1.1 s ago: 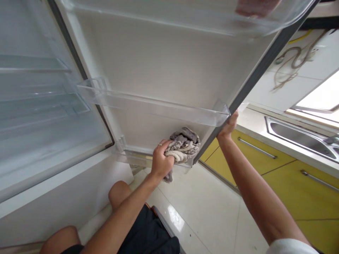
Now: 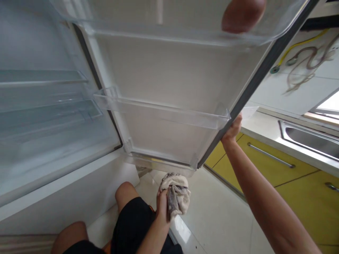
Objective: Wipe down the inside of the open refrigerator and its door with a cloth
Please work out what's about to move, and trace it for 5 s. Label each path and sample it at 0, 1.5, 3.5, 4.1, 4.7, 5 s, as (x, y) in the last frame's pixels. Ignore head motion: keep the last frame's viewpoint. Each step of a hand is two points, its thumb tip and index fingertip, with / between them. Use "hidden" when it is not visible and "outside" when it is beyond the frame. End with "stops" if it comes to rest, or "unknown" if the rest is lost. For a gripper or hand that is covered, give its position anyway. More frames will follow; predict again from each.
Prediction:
beige and gray patterned cloth: (176, 194) (194, 140) hidden (174, 158) (172, 159) (162, 147)
white upper refrigerator door: (172, 81) hidden (170, 72) (168, 75) (171, 75) (172, 77)
left hand: (171, 185)/(169, 180) (192, 148)/(198, 142) unknown

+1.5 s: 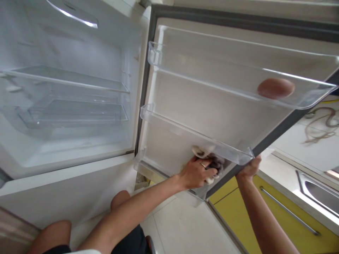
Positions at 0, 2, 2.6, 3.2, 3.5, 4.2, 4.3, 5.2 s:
beige and gray patterned cloth: (210, 167) hidden (185, 179) (181, 180) (177, 165) (128, 174) (127, 174) (123, 198)
white upper refrigerator door: hidden (206, 106) (204, 108) (208, 108) (209, 110) (209, 112) stops

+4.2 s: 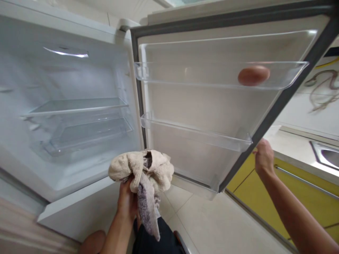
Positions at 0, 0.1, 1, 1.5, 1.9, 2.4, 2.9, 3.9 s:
beige and gray patterned cloth: (144, 178) (143, 178) (144, 199) (166, 226) (152, 204) (155, 210) (160, 220) (179, 193)
left hand: (139, 172)/(139, 171) (140, 173)/(136, 169) (133, 206)/(119, 194) (154, 229)/(160, 207) (159, 211)/(146, 177) (152, 206)/(148, 188) (148, 218)/(148, 206) (166, 200)/(164, 179)

